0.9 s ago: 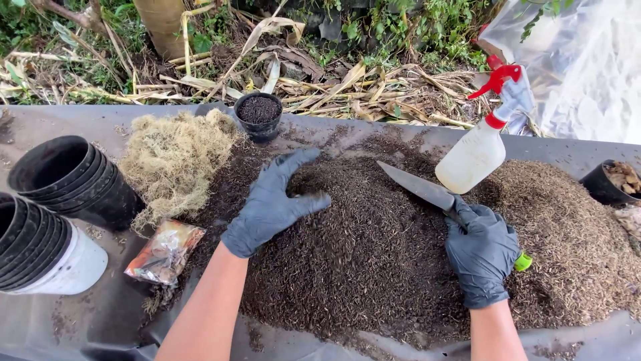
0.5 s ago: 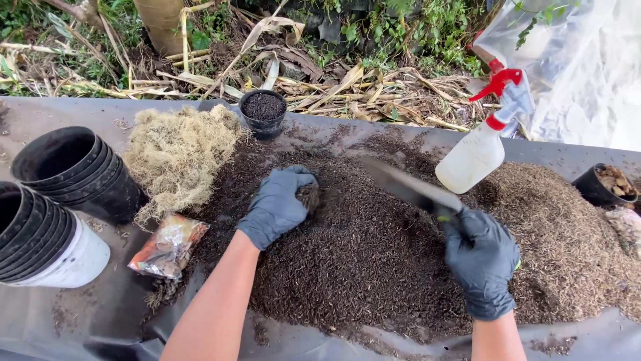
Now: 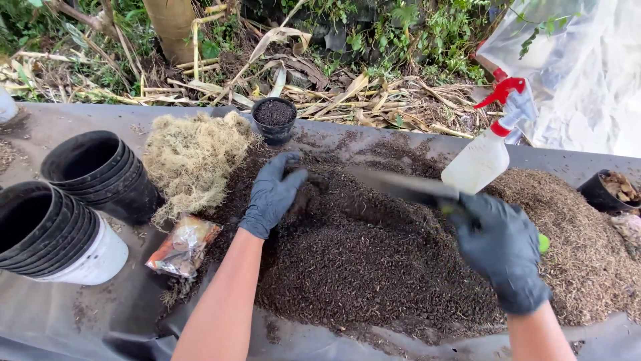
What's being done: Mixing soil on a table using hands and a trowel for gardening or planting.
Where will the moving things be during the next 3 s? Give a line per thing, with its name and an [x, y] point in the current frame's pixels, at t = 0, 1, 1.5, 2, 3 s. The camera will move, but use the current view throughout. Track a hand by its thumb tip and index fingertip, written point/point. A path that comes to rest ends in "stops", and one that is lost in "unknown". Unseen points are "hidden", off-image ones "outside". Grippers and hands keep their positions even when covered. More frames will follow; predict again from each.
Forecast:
metal trowel with green handle: [434, 193] [392, 164] [487, 222] [518, 264] [452, 196]
dark soil mix: [361, 251] [352, 241] [366, 249] [376, 244] [368, 243]
left hand: [305, 173]/[305, 157] [305, 160]/[303, 161] [336, 195]/[333, 175] [335, 194]/[330, 178] [324, 186]/[323, 172]
right hand: [444, 206]/[451, 211] [408, 187]/[407, 168] [499, 237]/[499, 233] [516, 276]/[522, 302] [452, 211]/[452, 214]

